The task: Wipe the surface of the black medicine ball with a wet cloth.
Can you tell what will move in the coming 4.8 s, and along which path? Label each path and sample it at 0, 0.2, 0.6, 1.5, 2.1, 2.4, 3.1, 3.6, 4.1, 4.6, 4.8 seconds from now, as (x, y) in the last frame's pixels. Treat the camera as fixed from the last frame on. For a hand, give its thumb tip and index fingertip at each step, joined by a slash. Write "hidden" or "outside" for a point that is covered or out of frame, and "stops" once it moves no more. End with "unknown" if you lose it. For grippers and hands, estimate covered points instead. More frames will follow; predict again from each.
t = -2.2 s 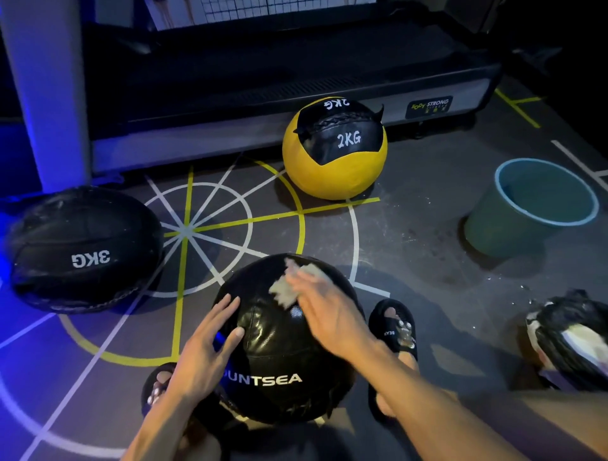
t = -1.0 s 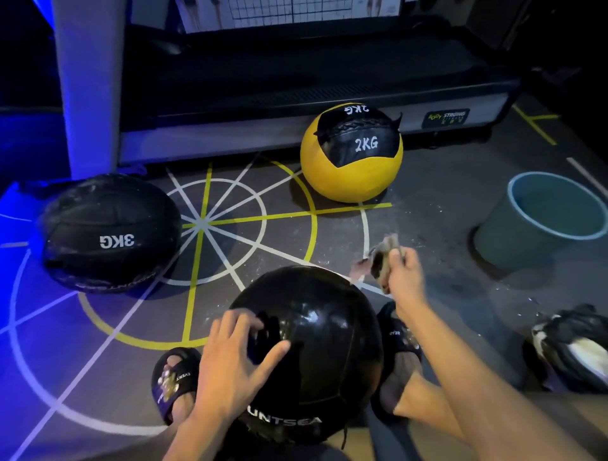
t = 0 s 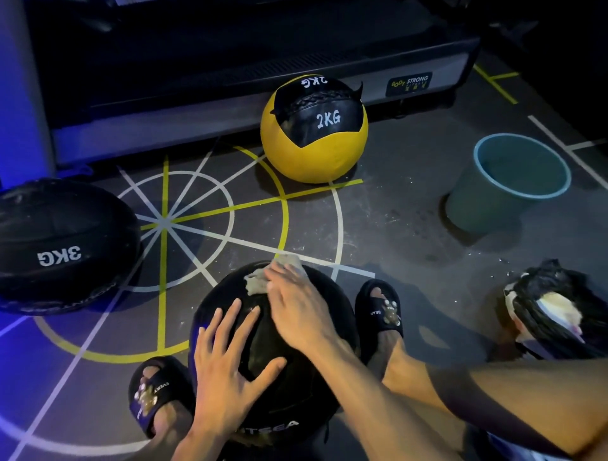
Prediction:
black MOUNTSEA medicine ball: (275, 350) (273, 353) (272, 354) (267, 366) (272, 369) (272, 371) (274, 367) (277, 360) stops
small grey-pink cloth: (274, 273) (338, 278) (290, 272) (261, 322) (284, 287) (300, 280) (301, 282) (248, 292) (276, 312) (302, 296) (344, 280)
left hand: (280, 358)/(254, 308) (282, 361)/(256, 311) (286, 363)/(260, 312) (275, 361)/(244, 312) (275, 369)/(260, 326) (277, 372)/(261, 329) (287, 371)/(269, 328) (290, 366)/(274, 324) (291, 370)/(275, 328) (294, 364)/(280, 322) (288, 362)/(273, 320)
right hand: (274, 279)/(269, 267) (340, 283)/(337, 280) (291, 283)/(277, 270) (290, 337)/(258, 328) (310, 291)/(282, 282) (315, 271)/(295, 278) (310, 293)/(302, 271) (257, 285)/(242, 281) (298, 315)/(275, 299) (316, 298)/(301, 290) (350, 275)/(340, 270)

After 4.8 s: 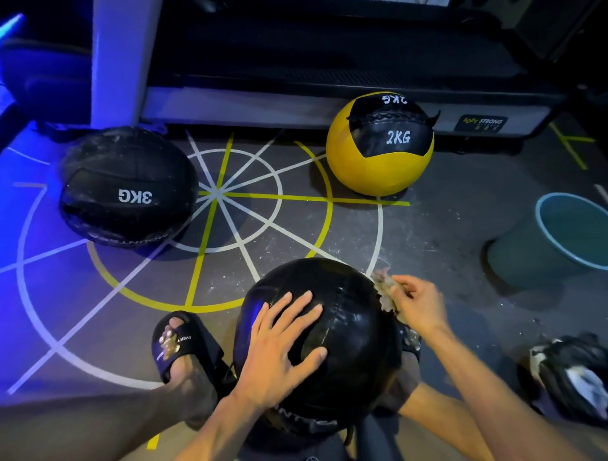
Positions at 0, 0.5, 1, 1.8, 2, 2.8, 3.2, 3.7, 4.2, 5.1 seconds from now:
black MOUNTSEA medicine ball: (317, 346) (311, 331) (310, 337) (318, 353) (318, 353) (316, 356) (317, 357) (323, 363) (319, 359) (299, 366)
small grey-pink cloth: (385, 290) (324, 340) (371, 294) (344, 294) (335, 274) (319, 266) (297, 267) (312, 278) (299, 269) (349, 308)
left hand: (325, 347)/(319, 305) (303, 306)/(301, 272) (305, 317)/(301, 280) (318, 350)/(306, 310) (321, 352)/(307, 312) (321, 359)/(311, 321) (322, 355)/(311, 318) (309, 354)/(304, 318) (305, 346)/(302, 311) (298, 335)/(281, 287)
right hand: (391, 287)/(383, 279) (333, 367)/(318, 355) (377, 283)/(372, 279) (351, 305)/(344, 277) (335, 279)/(320, 272) (325, 266)/(308, 270) (298, 265)/(292, 278) (321, 279)/(319, 291) (304, 267)/(290, 278) (363, 340)/(357, 342)

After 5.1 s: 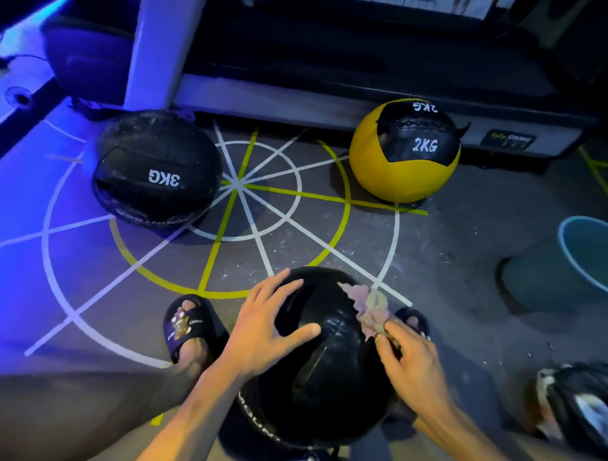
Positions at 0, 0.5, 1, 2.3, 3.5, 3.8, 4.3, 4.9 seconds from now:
black MOUNTSEA medicine ball: (315, 356) (303, 343) (304, 340) (305, 347) (305, 340) (301, 327) (298, 317) (294, 304)
small grey-pink cloth: (368, 307) (438, 307) (335, 291) (337, 262) (322, 282) (303, 268) (348, 263) (362, 307)
left hand: (318, 326)/(303, 279) (297, 311)/(295, 280) (307, 325)/(293, 280) (316, 346)/(284, 280) (319, 327)/(300, 270) (297, 297)/(278, 248) (294, 283)/(285, 252) (285, 251)/(281, 229)
right hand: (378, 340)/(373, 341) (451, 300)/(442, 294) (351, 303)/(341, 282) (340, 264)/(328, 270) (335, 295)/(332, 283) (312, 282)/(310, 264) (346, 277)/(339, 274) (370, 295)/(364, 293)

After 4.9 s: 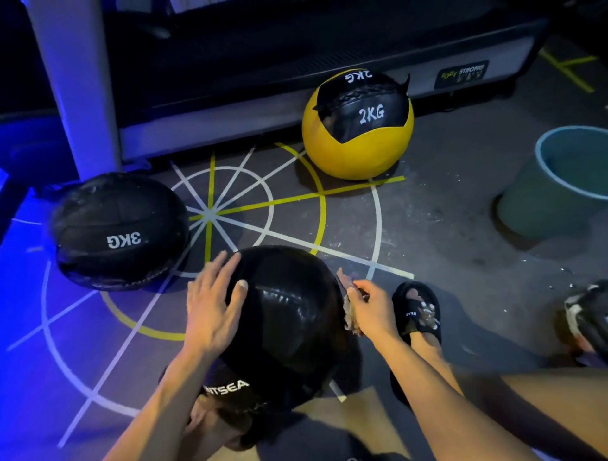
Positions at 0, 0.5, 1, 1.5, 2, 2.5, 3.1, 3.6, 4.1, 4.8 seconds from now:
black MOUNTSEA medicine ball: (271, 328) (264, 335) (266, 342) (262, 345) (263, 346) (263, 351) (262, 349) (266, 348) (265, 350) (269, 351)
small grey-pink cloth: (350, 302) (246, 271) (294, 255) (270, 276) (301, 286) (318, 278) (254, 280) (249, 262) (280, 253) (279, 253)
left hand: (242, 280)/(237, 256) (248, 303)/(247, 279) (259, 320)/(256, 290) (257, 332)/(255, 300) (267, 333)/(265, 301) (275, 340)/(270, 306) (284, 339)/(277, 306) (288, 338)/(280, 305) (289, 335)/(281, 303) (298, 336)/(292, 303)
right hand: (353, 287)/(348, 287) (261, 278)/(258, 274) (291, 254)/(288, 266) (283, 286)/(283, 293) (307, 286)/(306, 291) (317, 274)/(305, 268) (271, 286)/(251, 281) (261, 258)/(245, 266) (290, 246)/(274, 256) (284, 247)/(273, 256)

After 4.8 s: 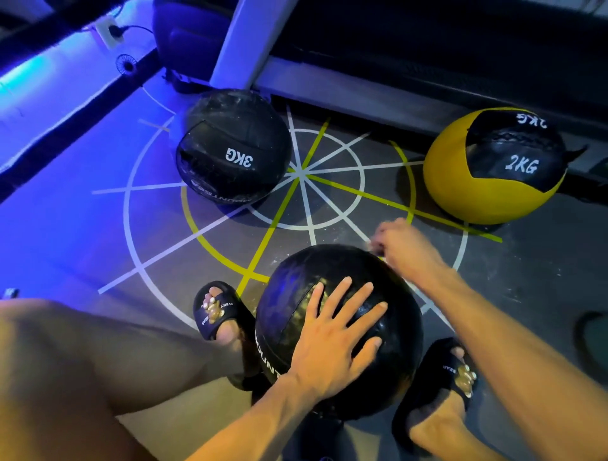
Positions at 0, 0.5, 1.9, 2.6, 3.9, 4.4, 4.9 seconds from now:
black MOUNTSEA medicine ball: (339, 331) (340, 334) (345, 327) (348, 330) (340, 318) (322, 290) (312, 281)
small grey-pink cloth: (377, 247) (410, 247) (360, 265) (319, 297) (449, 298) (409, 346) (379, 268)
left hand: (374, 335)/(380, 302) (383, 342)/(386, 302) (353, 325)/(309, 276) (351, 337)/(295, 269) (338, 294)/(336, 255) (318, 254)/(322, 226) (311, 259)/(295, 225)
right hand: (386, 245)/(370, 247) (434, 240)/(412, 232) (354, 270)/(344, 253) (321, 319)/(294, 298) (445, 304)/(444, 289) (418, 336)/(425, 333) (378, 274)/(383, 256)

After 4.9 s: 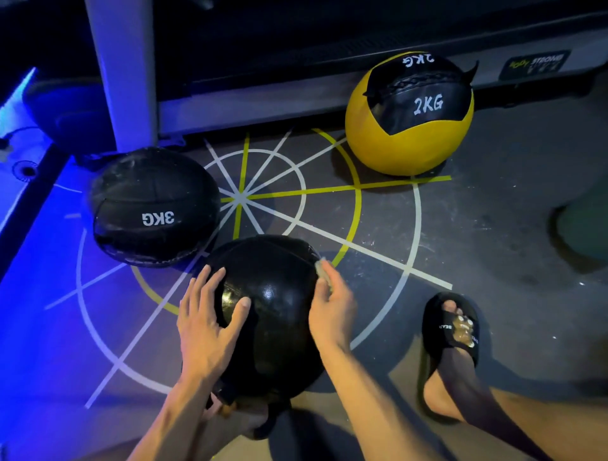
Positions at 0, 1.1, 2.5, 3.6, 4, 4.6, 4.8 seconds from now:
black MOUNTSEA medicine ball: (258, 317) (271, 289) (279, 315) (315, 352) (316, 350) (309, 341) (308, 335)
small grey-pink cloth: (323, 272) (264, 316) (356, 365) (426, 302) (326, 304) (365, 293) (376, 293)
left hand: (244, 299)/(222, 269) (264, 243)/(252, 218) (266, 292)/(235, 246) (308, 349)/(269, 291) (309, 351)/(272, 293) (290, 323)/(261, 277) (292, 307)/(262, 268)
right hand: (325, 279)/(323, 259) (265, 315)/(248, 303) (363, 321)/(349, 325) (425, 320)/(419, 300) (320, 324)/(303, 297) (382, 318)/(366, 293) (383, 322)/(379, 291)

